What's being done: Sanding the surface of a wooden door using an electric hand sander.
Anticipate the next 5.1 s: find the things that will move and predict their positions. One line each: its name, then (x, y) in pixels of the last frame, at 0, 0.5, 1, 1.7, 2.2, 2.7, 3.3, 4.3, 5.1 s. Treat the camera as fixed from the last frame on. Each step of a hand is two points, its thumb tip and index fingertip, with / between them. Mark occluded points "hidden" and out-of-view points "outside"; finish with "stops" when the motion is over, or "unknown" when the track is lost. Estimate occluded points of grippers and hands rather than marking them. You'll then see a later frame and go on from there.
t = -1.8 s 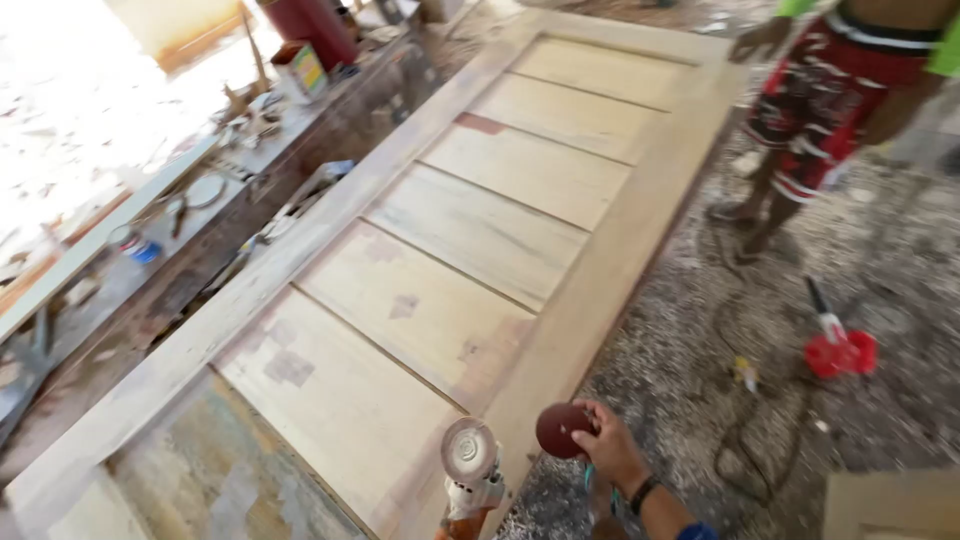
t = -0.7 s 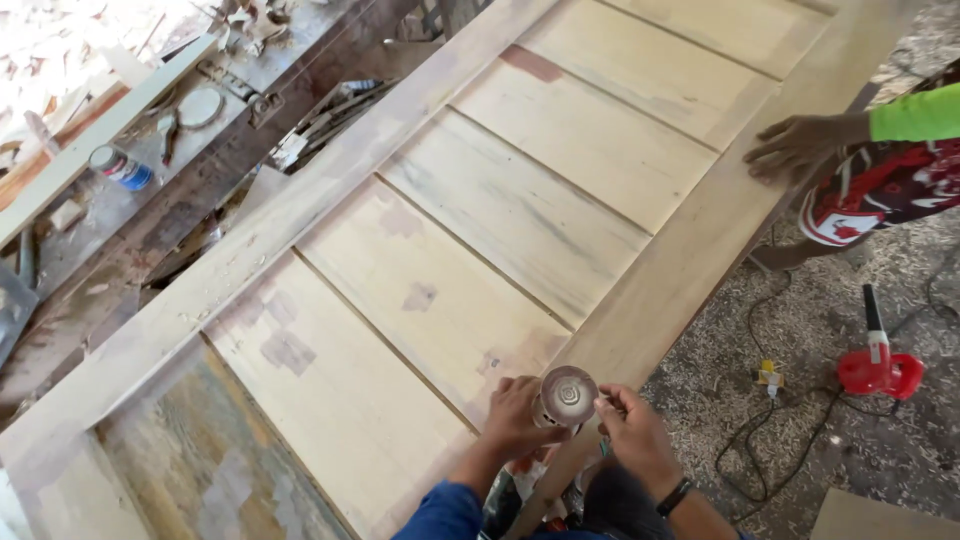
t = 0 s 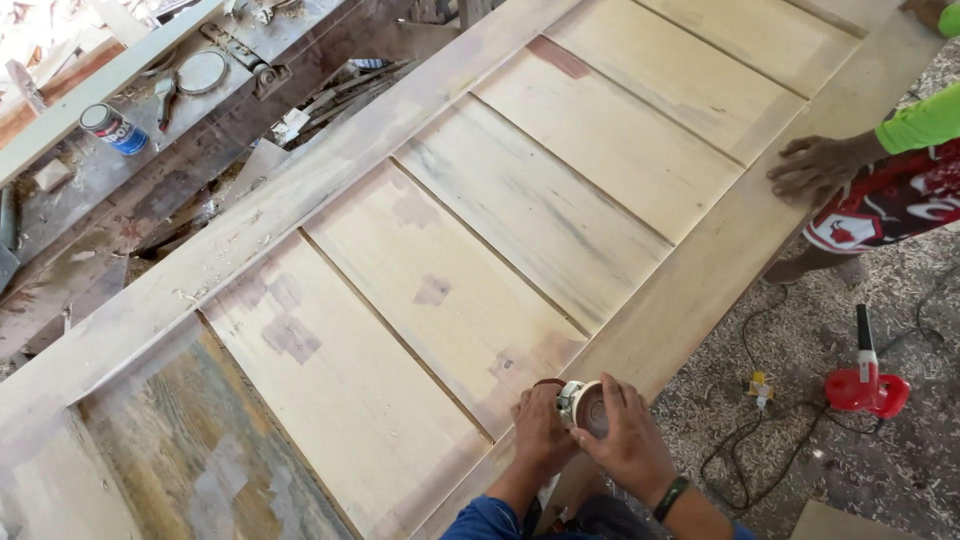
angle grinder sander: (567, 420) (564, 428) (568, 434) (553, 442) (532, 475) (529, 479) (537, 464) (548, 473) outside
new dark red sanding disc: (547, 388) (547, 388) hidden hidden hidden hidden hidden hidden (571, 450)
worn pale sanding disc: (594, 409) (592, 416) (590, 423) (581, 413) (553, 436) (547, 440) (534, 528) (470, 516) hidden
small metal lock nut: hidden hidden hidden (581, 415) (556, 439) (549, 440) hidden hidden hidden
left hand: (583, 431)/(565, 391) (581, 421)/(566, 396) (582, 444)/(566, 401) (576, 451)/(559, 409) (557, 476)/(535, 425) (553, 475)/(532, 421) (507, 506)/(524, 516) (545, 504)/(522, 474) outside/(460, 539)
right hand: (574, 427)/(608, 373) (572, 398)/(584, 389) (582, 417)/(578, 390) (588, 410)/(576, 382) (563, 438)/(560, 402) (564, 433)/(568, 423) (552, 525)/(539, 507) (576, 452)/(577, 427) (570, 465)/(581, 426)

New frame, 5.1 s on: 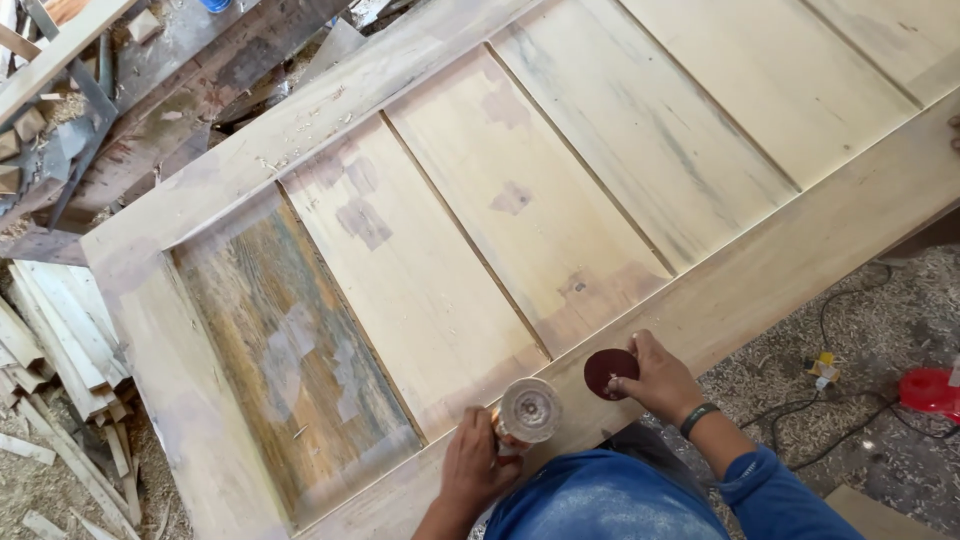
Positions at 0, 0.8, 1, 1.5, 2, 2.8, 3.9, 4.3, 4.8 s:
angle grinder sander: (516, 435) (600, 410) (600, 410) (600, 410) (600, 410) (600, 410) (600, 410) (600, 410) hidden
new dark red sanding disc: (610, 374) (641, 357) (645, 359) (650, 358) (646, 356) (645, 355) (644, 347) (648, 347) (646, 357)
left hand: (514, 458)/(496, 424) (607, 391)/(588, 345) (635, 360)/(630, 317) (638, 355)/(641, 314) (636, 353)/(638, 319) (634, 354)/(633, 316) (644, 348)/(659, 318) (642, 341)/(648, 315) (626, 344)/(634, 316)
right hand: (613, 384)/(634, 351) (661, 358)/(673, 342) (662, 357)/(674, 342) (657, 356)/(672, 342) (653, 353)/(675, 342) (641, 358)/(646, 347) (649, 351)/(658, 331) (659, 341)/(669, 333) (689, 350)/(693, 330)

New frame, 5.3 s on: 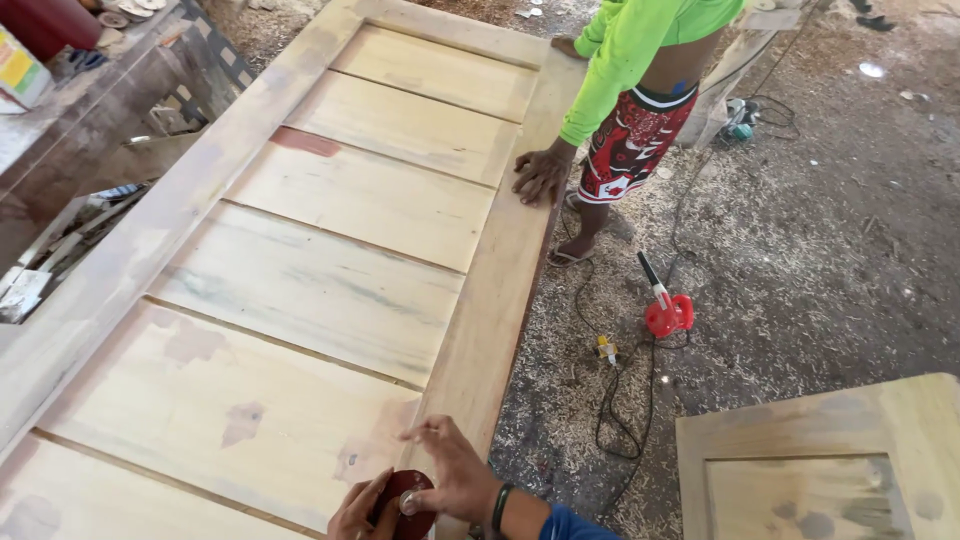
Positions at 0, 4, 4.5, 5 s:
new dark red sanding disc: (406, 504) hidden (454, 494) (460, 517)
right hand: (404, 504)/(400, 452) (468, 470)/(468, 469) (453, 507)/(463, 512) (464, 518)/(472, 529)

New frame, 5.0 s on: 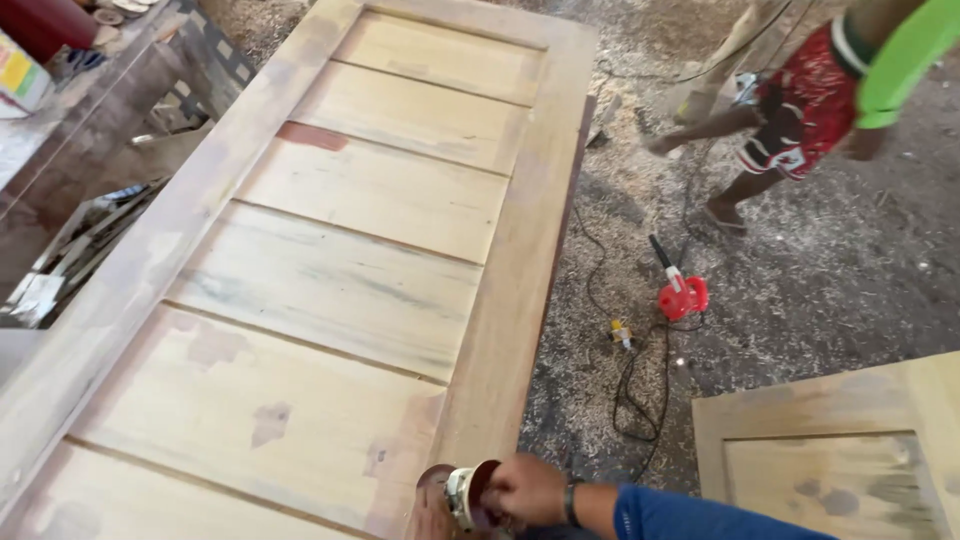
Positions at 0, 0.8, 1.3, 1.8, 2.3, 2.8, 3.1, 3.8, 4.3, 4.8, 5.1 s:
angle grinder sander: (458, 501) (460, 505) (454, 495) (457, 501) (457, 476) (448, 500) (448, 510) (449, 507) (448, 514) (453, 500) (447, 505)
new dark red sanding disc: (483, 495) (480, 495) (480, 484) (475, 492) (483, 463) (477, 482) (477, 484) (474, 486) (473, 495) (481, 480) (473, 489)
left hand: (484, 537)/(457, 504) (494, 513)/(453, 475) (489, 504)/(451, 468) (493, 508)/(452, 471) (480, 490)/(445, 462) (481, 504)/(440, 472) stops
right hand: (488, 496)/(496, 506) (490, 502)/(498, 497) (480, 471)/(488, 495) (492, 493)/(499, 483) (483, 469)/(492, 495) (465, 469)/(458, 439) (482, 490)/(477, 469) (475, 483)/(480, 461) (463, 472)/(461, 456) (484, 481)/(490, 482) (467, 464)/(465, 451)

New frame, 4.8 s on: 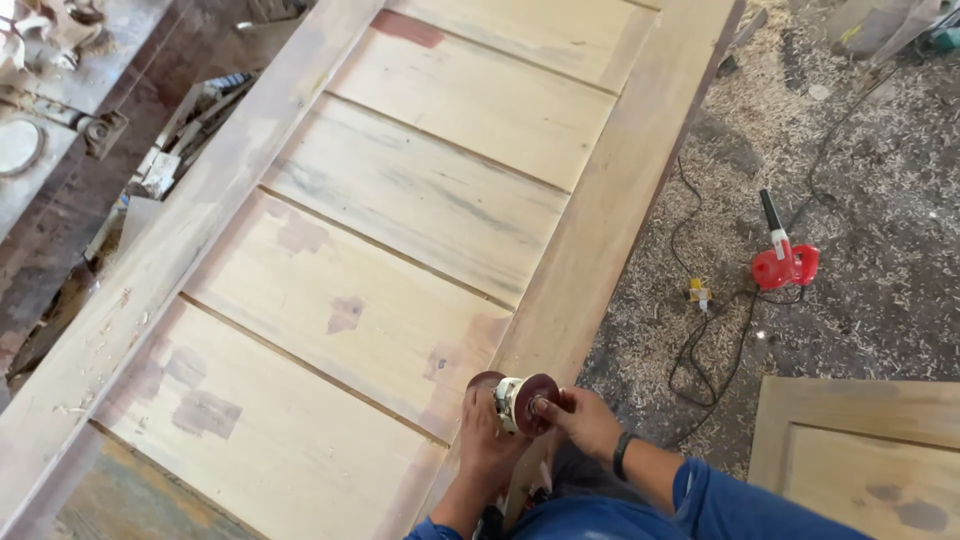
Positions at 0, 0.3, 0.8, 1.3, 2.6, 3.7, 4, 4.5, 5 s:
new dark red sanding disc: (535, 405) (530, 412) (533, 409) (539, 415) (528, 412) (533, 410) (534, 426) (534, 424) (543, 417)
right hand: (539, 407)/(544, 409) (527, 388)/(527, 375) (537, 401)/(544, 383) (539, 412)/(543, 411) (545, 413)/(547, 410) (551, 413)/(561, 412) (549, 423)/(548, 419) (544, 429)/(549, 425) (546, 405)/(545, 426)

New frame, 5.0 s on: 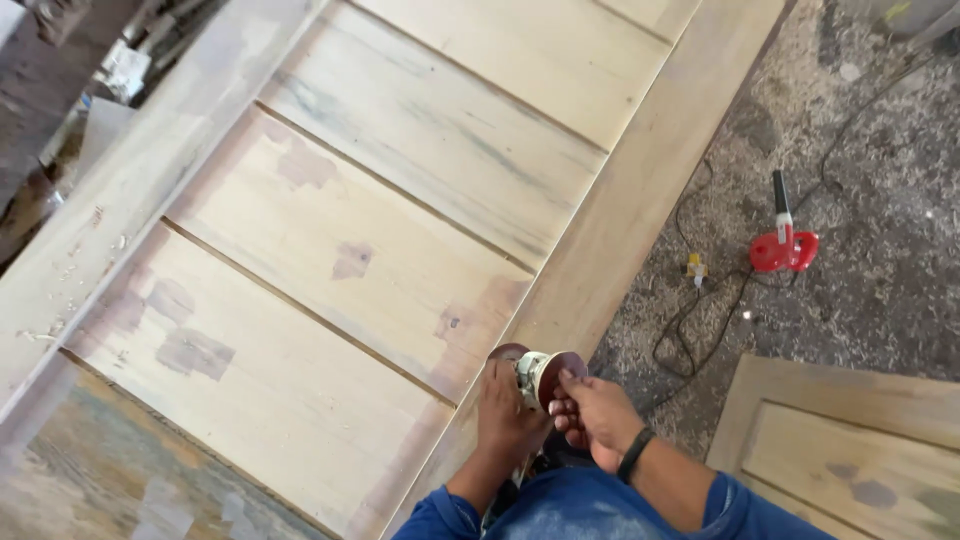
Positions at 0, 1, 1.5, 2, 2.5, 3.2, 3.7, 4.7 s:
angle grinder sander: (528, 393) (519, 383) (520, 375) (520, 382) (523, 380) (519, 374) (523, 381) (525, 382)
new dark red sanding disc: (561, 382) (544, 381) (550, 368) (555, 366) (558, 367) (543, 367) (556, 367) (552, 368)
left hand: (546, 399)/(521, 363) (551, 395)/(517, 355) (547, 385)/(513, 343) (553, 386)/(517, 348) (553, 385)/(520, 349) (552, 385)/(524, 343) (554, 389)/(523, 348) (560, 385)/(523, 356)
right hand: (566, 370)/(562, 392) (557, 389)/(561, 386) (547, 364)/(546, 382) (565, 363)/(570, 332) (559, 375)/(559, 355) (540, 333)/(541, 343) (573, 315)/(582, 328) (566, 308)/(561, 334)

